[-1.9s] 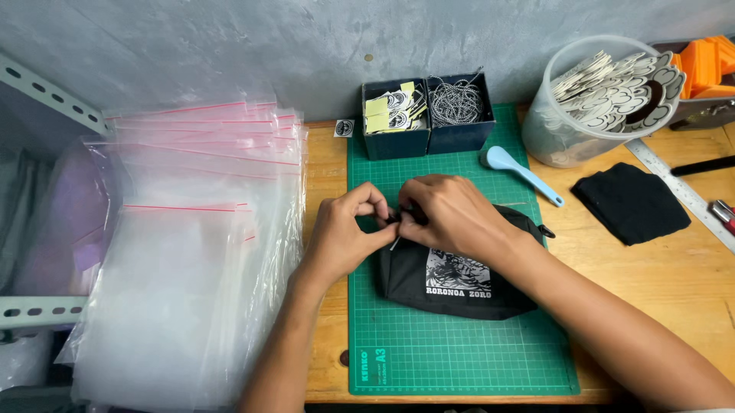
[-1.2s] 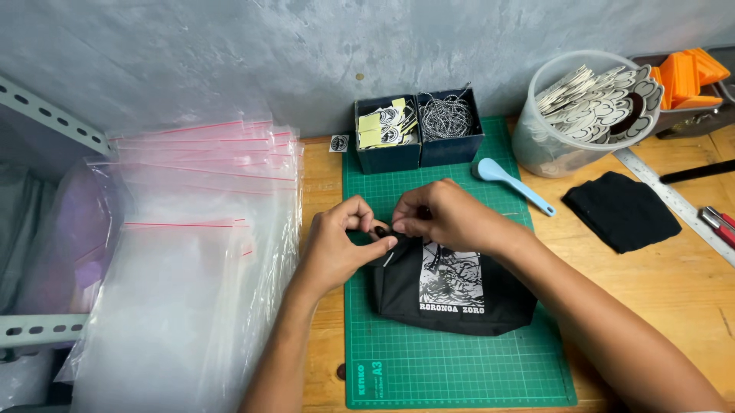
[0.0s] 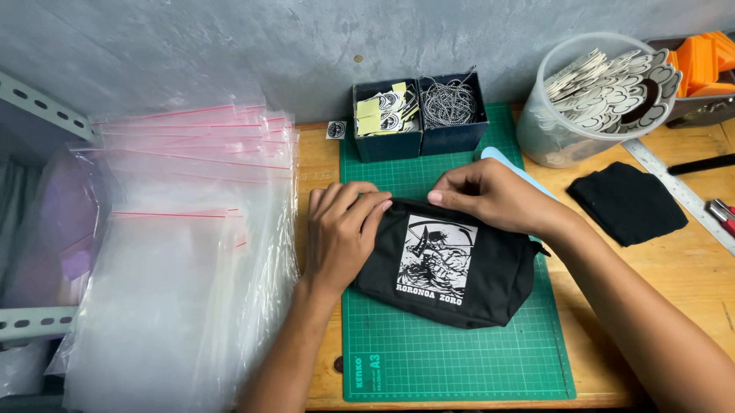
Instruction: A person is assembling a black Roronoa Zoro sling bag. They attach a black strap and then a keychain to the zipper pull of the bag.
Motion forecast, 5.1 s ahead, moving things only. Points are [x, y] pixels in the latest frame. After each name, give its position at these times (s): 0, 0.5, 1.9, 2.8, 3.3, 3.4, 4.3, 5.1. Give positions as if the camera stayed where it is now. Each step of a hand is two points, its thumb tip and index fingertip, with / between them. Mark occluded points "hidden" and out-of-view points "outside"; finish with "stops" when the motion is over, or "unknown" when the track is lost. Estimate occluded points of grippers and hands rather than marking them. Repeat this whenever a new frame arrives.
black Roronoa Zoro sling bag: [440, 262] [431, 271] [441, 297] [432, 293] [432, 277] [432, 273] [437, 274] [437, 278]
black shoulder strap with clips: hidden hidden [467, 189] [463, 218] [422, 200] [429, 190] [418, 185] [393, 194]
left hand: [389, 201]/[389, 200] [382, 198]/[380, 216] [444, 243]/[441, 215] [340, 218]/[351, 211] [362, 204]/[356, 220] [372, 200]/[364, 210] [394, 205]/[397, 197] [392, 209]/[392, 212]
right hand: [434, 198]/[439, 214] [406, 247]/[402, 246] [482, 126]/[464, 131] [382, 239]/[380, 217] [399, 209]/[402, 190] [402, 201]/[408, 183] [396, 185]/[387, 167] [396, 196]/[386, 181]

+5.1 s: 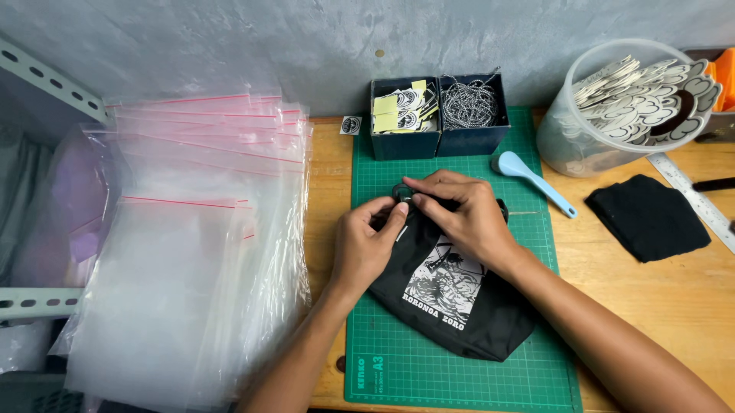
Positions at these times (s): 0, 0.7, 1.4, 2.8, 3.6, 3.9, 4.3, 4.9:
black Roronoa Zoro sling bag: [448, 283] [456, 293] [455, 294] [429, 285] [426, 280] [423, 285] [424, 285] [428, 271]
black shoulder strap with clips: [409, 195] [431, 200] [434, 202] [534, 168] [462, 134] [479, 139] [478, 136] [496, 132]
left hand: [406, 210]/[406, 213] [406, 216]/[408, 209] [402, 215]/[405, 208] [371, 217]/[363, 211] [382, 207]/[341, 154] [376, 222]/[363, 200] [336, 206]/[339, 205] [373, 203]/[360, 206]
right hand: [412, 197]/[403, 181] [420, 213]/[408, 193] [422, 213]/[413, 193] [614, 135]/[568, 77] [469, 170]/[467, 124] [516, 143]/[510, 123] [532, 125]/[528, 85] [543, 111]/[540, 97]

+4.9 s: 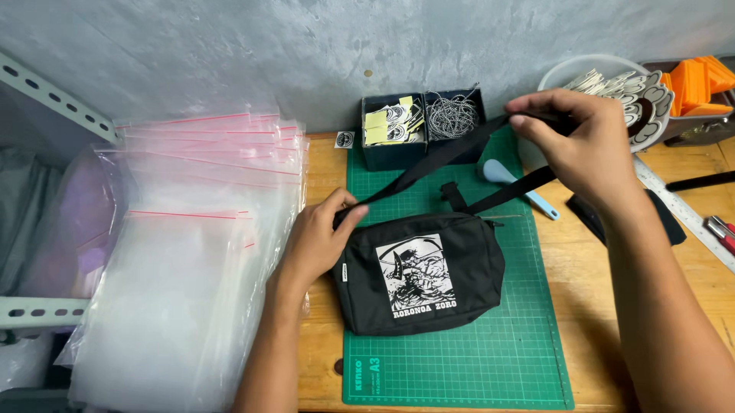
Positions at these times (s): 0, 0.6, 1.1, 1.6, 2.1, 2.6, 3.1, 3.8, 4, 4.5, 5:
black Roronoa Zoro sling bag: [419, 274] [389, 322] [389, 322] [385, 313] [377, 308] [370, 279] [379, 263] [395, 269] [395, 272] [423, 291] [423, 291]
black shoulder strap with clips: [473, 140] [469, 131] [436, 197] [421, 173] [426, 195] [425, 190] [435, 188] [455, 184] [460, 182] [467, 198] [461, 161]
left hand: [364, 209]/[353, 213] [370, 226]/[355, 222] [353, 238]/[344, 226] [321, 210]/[321, 196] [479, 317]/[450, 271] [455, 242]/[454, 242] [463, 233]/[464, 235] [482, 241]/[483, 235] [477, 233]/[481, 232] [452, 230]/[479, 187] [427, 200]/[428, 183]
right hand: [514, 120]/[510, 108] [551, 130]/[514, 85] [480, 171]/[470, 161] [482, 171]/[472, 122] [455, 250]/[465, 235] [467, 221]/[468, 224] [461, 205]/[468, 213] [470, 194]/[464, 207] [482, 197]/[466, 204] [472, 222]/[460, 235] [481, 247]/[480, 255]

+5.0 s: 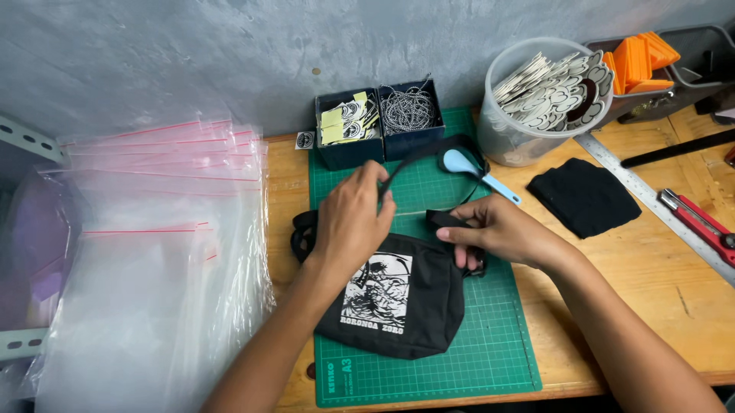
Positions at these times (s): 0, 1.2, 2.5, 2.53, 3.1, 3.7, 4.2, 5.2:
black Roronoa Zoro sling bag: [381, 294] [398, 295] [391, 303] [391, 303] [388, 303] [384, 301] stops
black shoulder strap with clips: [416, 155] [340, 125] [339, 132] [339, 132] [337, 135] [334, 134] [333, 134] [352, 130]
left hand: [385, 197]/[385, 180] [470, 263]/[444, 230] [476, 230]/[468, 240] [476, 232]/[465, 241] [469, 240]/[447, 238] [461, 239]/[445, 240] [465, 236]/[446, 232] [340, 157]/[323, 127]
right hand: [442, 240]/[442, 248] [451, 208]/[459, 202] [462, 210]/[456, 196] [462, 210]/[456, 197] [456, 219]/[465, 212] [453, 223]/[453, 224] [450, 223]/[467, 234] [379, 158]/[378, 140]

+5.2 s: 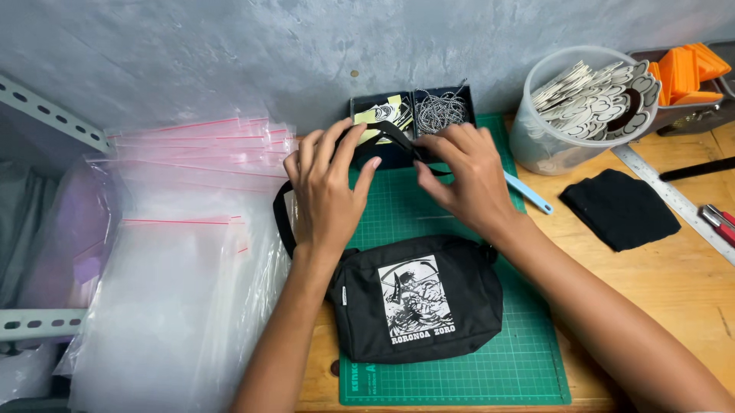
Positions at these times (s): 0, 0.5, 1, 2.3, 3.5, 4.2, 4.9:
black Roronoa Zoro sling bag: [417, 298] [417, 298] [417, 298] [417, 298] [424, 293] [432, 293] [440, 293]
black shoulder strap with clips: [392, 132] [402, 173] [399, 186] [397, 179] [384, 194] [387, 190] [397, 188]
left hand: [378, 158]/[364, 128] [390, 195]/[376, 198] [379, 196]/[375, 199] [342, 170]/[342, 169] [321, 259]/[320, 251] [347, 240]/[330, 232] [357, 248]/[341, 242]
right hand: [416, 160]/[416, 143] [442, 185]/[427, 180] [433, 199]/[426, 192] [447, 201]/[443, 189] [420, 277]/[407, 245] [427, 280]/[417, 246] [431, 278]/[422, 246]

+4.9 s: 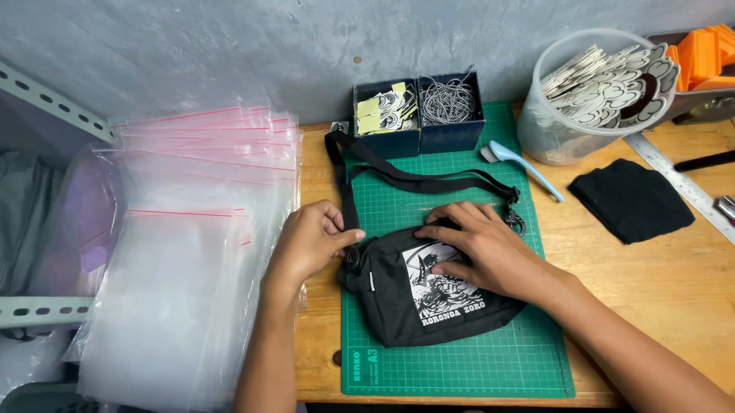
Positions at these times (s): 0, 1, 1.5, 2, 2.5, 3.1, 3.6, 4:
black Roronoa Zoro sling bag: [440, 285] [437, 273] [439, 274] [436, 272] [436, 272] [430, 270] stops
black shoulder strap with clips: [399, 178] [401, 184] [403, 193] [405, 192] [406, 194] [394, 196] [407, 192] [397, 186]
left hand: [358, 238]/[342, 232] [309, 196]/[323, 192] [324, 195]/[323, 181] [319, 210]/[306, 191] [310, 204]/[277, 161] [319, 181]/[325, 173] [317, 188]/[327, 182] [307, 183]/[316, 173]
right hand: [432, 269]/[423, 237] [436, 264]/[434, 235] [437, 264]/[435, 238] [437, 263]/[432, 236] [438, 263]/[433, 236] [479, 210]/[476, 179] [507, 199]/[510, 194] [497, 190]/[494, 168]

